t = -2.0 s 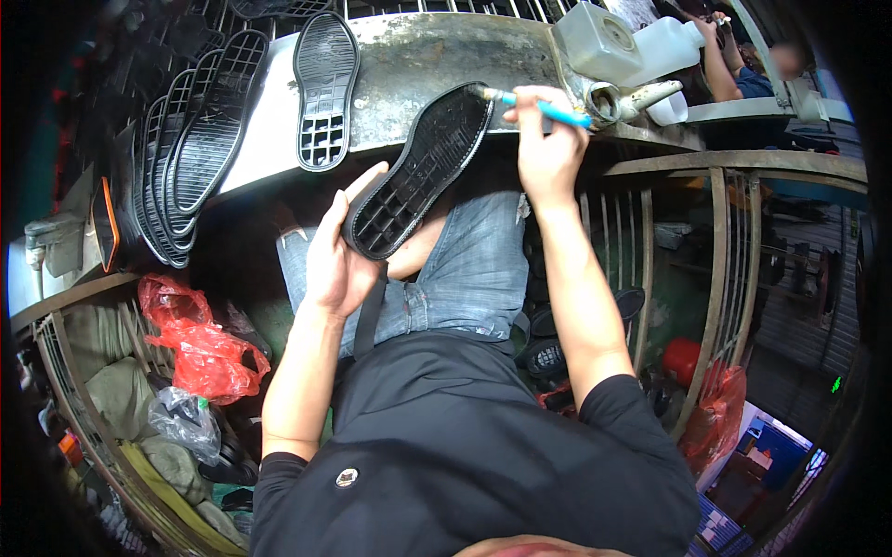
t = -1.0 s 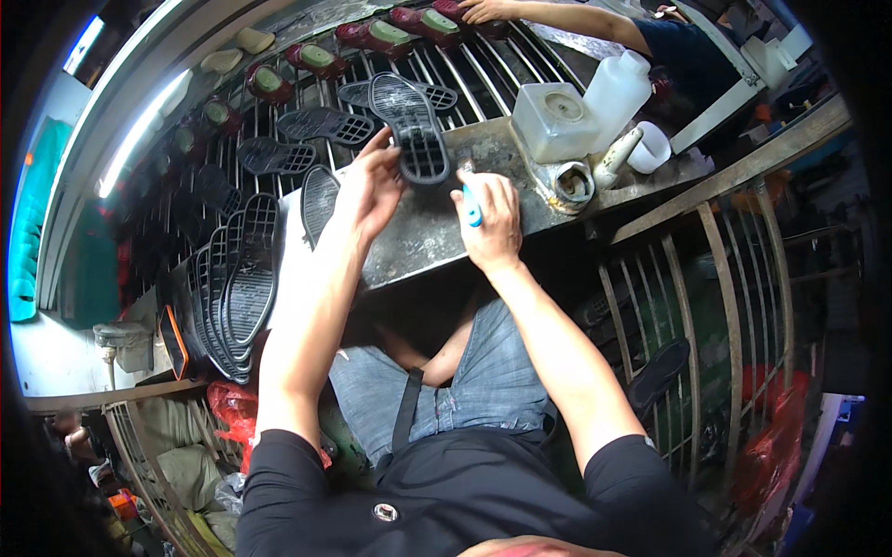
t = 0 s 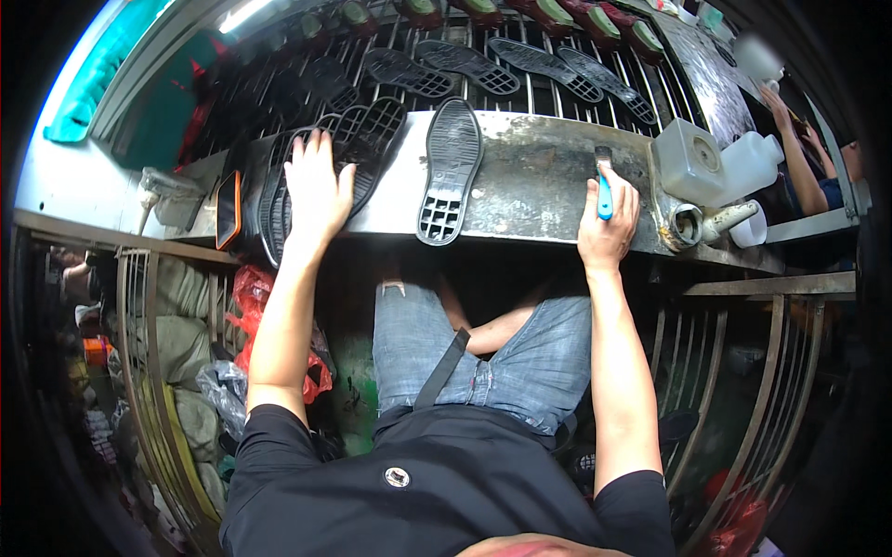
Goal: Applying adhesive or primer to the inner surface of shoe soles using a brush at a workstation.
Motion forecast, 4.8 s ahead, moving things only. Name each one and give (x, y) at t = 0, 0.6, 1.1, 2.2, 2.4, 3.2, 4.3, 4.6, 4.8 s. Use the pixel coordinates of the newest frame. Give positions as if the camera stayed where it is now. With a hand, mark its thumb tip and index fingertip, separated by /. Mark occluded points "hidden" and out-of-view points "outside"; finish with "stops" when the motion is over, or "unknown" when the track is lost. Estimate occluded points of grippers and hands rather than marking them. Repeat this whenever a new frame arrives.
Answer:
blue-handled brush: (604, 188) (602, 185) (702, 264) (612, 233) (616, 292) (537, 317) (648, 228) (645, 245) (643, 243)
black shoe sole: (450, 170) (458, 170) (513, 278) (516, 278) (528, 284) (533, 271) stops
left hand: (350, 170)/(335, 138) (474, 237)/(446, 181) (480, 339)/(473, 282) (449, 289)/(487, 276) (462, 299)/(501, 277) (444, 275)/(493, 268) stops
right hand: (591, 183)/(602, 167) (590, 181)/(601, 169) (693, 255)/(696, 248) (595, 233)/(599, 227) (612, 276)/(614, 275) (513, 316)/(526, 294) (629, 221)/(632, 225) (641, 234)/(640, 235) (628, 230)/(627, 231)

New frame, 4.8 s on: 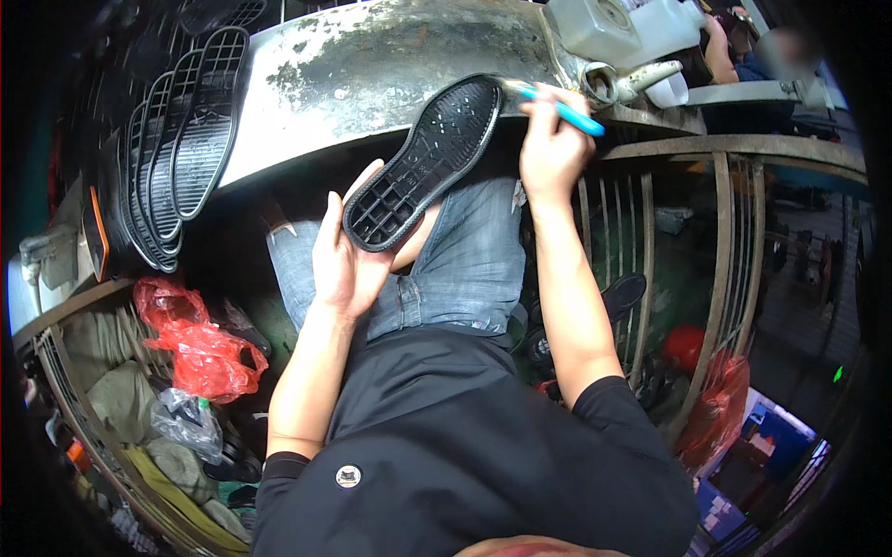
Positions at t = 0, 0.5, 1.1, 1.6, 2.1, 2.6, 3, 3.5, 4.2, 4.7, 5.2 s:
blue-handled brush: (555, 107) (418, 246) (546, 103) (447, 216) (505, 61) (473, 65) (481, 63) (496, 58) (497, 56) (588, 128) (629, 133)
black shoe sole: (424, 163) (424, 161) (425, 167) (418, 164) (405, 88) outside outside outside outside outside hidden
black shoe sole: (209, 121) (209, 121) (209, 121) (209, 121) (209, 121) (209, 121) (209, 121) (209, 121) (260, 133) (373, 172) (421, 173)
left hand: (332, 191)/(385, 165) (334, 198)/(384, 172) (334, 194)/(384, 165) (327, 201)/(374, 173) (346, 102)/(387, 84) outside outside (201, 137)/(198, 113) (239, 116)/(246, 106) (315, 212)/(354, 183) (345, 202)/(388, 186)
right hand: (533, 95)/(532, 98) (394, 255)/(397, 227) (530, 93)/(537, 101) (416, 225)/(420, 207) (482, 58)/(499, 40) (454, 60)/(474, 40) (463, 58)/(483, 40) (479, 54)/(493, 35) (480, 52)/(493, 38) (579, 117)/(579, 111) (631, 122)/(623, 115)

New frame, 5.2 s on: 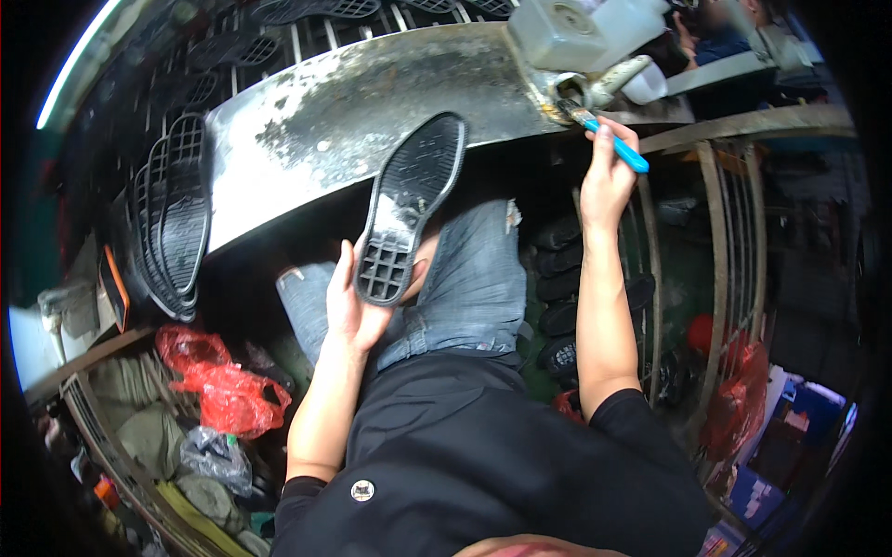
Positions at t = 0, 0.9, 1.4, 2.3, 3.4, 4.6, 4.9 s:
blue-handled brush: (606, 138) (519, 185) (544, 137) (494, 139) (408, 259) (422, 262) (520, 113)
black shoe sole: (408, 209) (425, 212) (413, 189) (412, 193) (414, 190) (411, 191) (403, 194)
left hand: (342, 244)/(382, 223) (376, 256)/(407, 216) (324, 232)/(378, 209) (333, 229)/(370, 197) (325, 231)/(369, 197) (333, 236)/(363, 206) (316, 231)/(361, 199)
right hand: (606, 126)/(599, 121) (507, 178)/(510, 172) (530, 127)/(526, 120) (478, 133)/(483, 139) (387, 275)/(384, 251) (393, 276)/(391, 252) (496, 106)/(502, 113)

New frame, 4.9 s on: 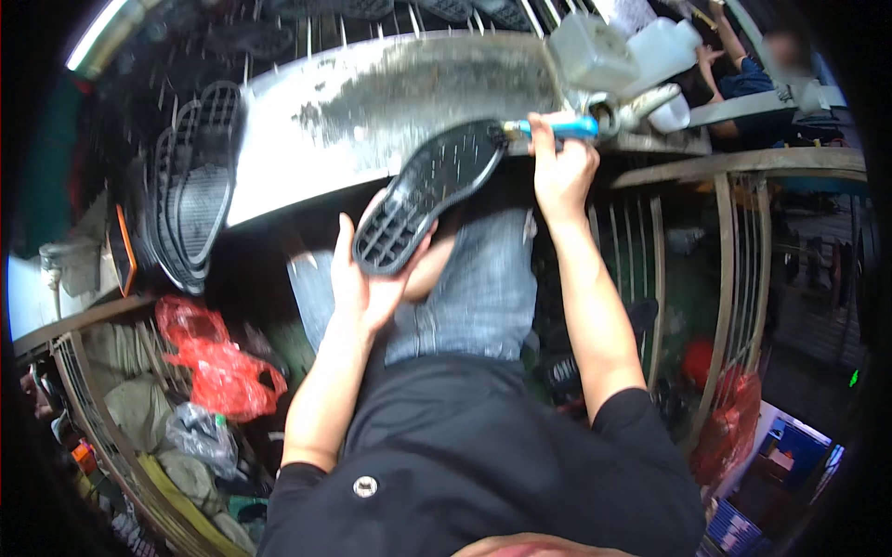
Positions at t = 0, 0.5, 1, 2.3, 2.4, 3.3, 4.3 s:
blue-handled brush: (551, 128) (486, 103) (485, 103) (501, 91) stops
black shoe sole: (426, 195) (453, 10) (518, 2) stops
black shoe sole: (206, 174) (206, 174) (206, 174) (285, 161) (297, 155) (278, 155) (278, 155)
black shoe sole: (174, 192) (174, 192) (174, 192) (174, 192) (174, 192) (184, 195) (195, 204)
black shoe sole: (166, 210) (166, 210) (166, 210) (166, 210) (166, 210) (161, 208) (217, 192)
black shoe sole: (155, 228) (155, 228) (155, 228) (155, 228) (155, 228) (143, 223) (233, 198)
left hand: (339, 220)/(387, 194) (442, 13)/outside (535, 6)/(525, 1) (207, 195)/(255, 146) (226, 193)/(272, 148) (184, 253)/(159, 260) (189, 123)/(170, 107)
right hand: (529, 120)/(533, 127) (468, 98)/(485, 79) (468, 102)/(484, 82) (487, 88)/(495, 73) stops

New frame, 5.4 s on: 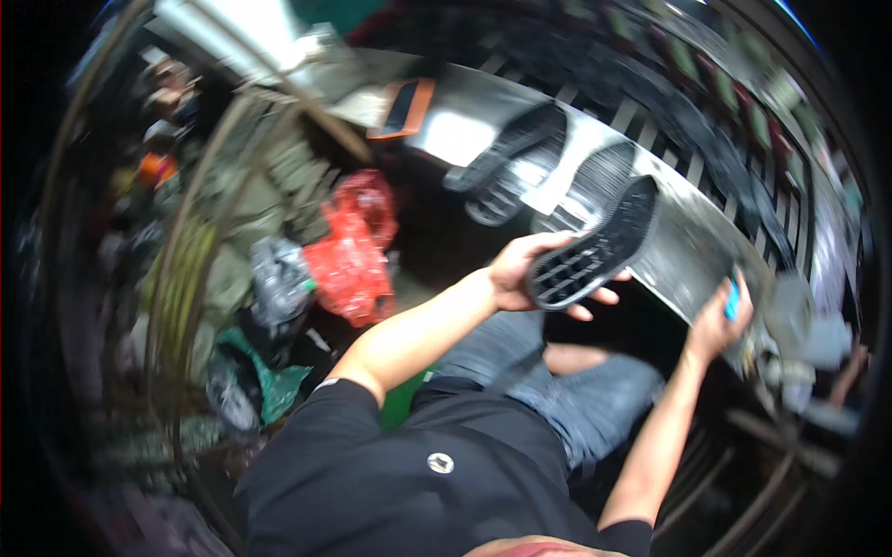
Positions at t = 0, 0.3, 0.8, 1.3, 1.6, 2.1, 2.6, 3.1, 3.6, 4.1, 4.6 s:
blue-handled brush: (732, 294) (737, 374) (755, 398) (699, 327) (703, 373) (750, 390) (596, 380) (725, 345) (736, 362) (655, 362) (677, 356)
black shoe sole: (596, 248) (613, 302) (648, 328) (648, 326) (666, 339) (663, 327) (659, 322) (668, 330) stops
left hand: (567, 226)/(616, 243) (555, 290)/(592, 310) (585, 300)/(616, 325) (586, 303)/(617, 323) (605, 315)/(630, 320) (587, 285)/(621, 303) (584, 285)/(619, 302) (602, 292)/(629, 300) (599, 286)/(628, 296) (588, 288)/(624, 303) (596, 292)/(625, 301)
right hand: (728, 281)/(739, 273) (736, 359)/(739, 353) (755, 384)/(755, 376) (695, 321)/(700, 315) (705, 359)/(709, 358) (749, 370)/(748, 367) (583, 368)/(602, 352) (723, 334)/(718, 339) (742, 347)/(736, 346) (647, 350)/(652, 340) (670, 348)/(668, 354)

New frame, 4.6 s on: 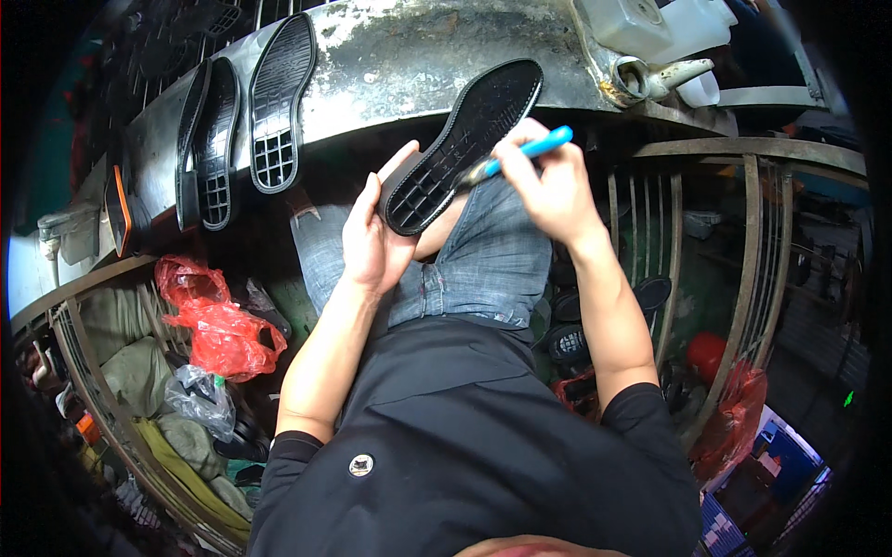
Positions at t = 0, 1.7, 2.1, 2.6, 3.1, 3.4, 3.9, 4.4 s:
blue-handled brush: (516, 155) (486, 55) (436, 46) (505, 52) stops
black shoe sole: (461, 146) outside outside outside outside stops
left hand: (370, 170)/(417, 147) outside outside (342, 17)/outside (260, 82)/(232, 65) (258, 84)/(232, 68) (260, 79)/(242, 61) (259, 83)/(239, 64)
right hand: (497, 154)/(504, 160) (473, 49)/(492, 27) (420, 44)/(434, 17) (486, 50)/(501, 29) (495, 45)/(503, 23) stops

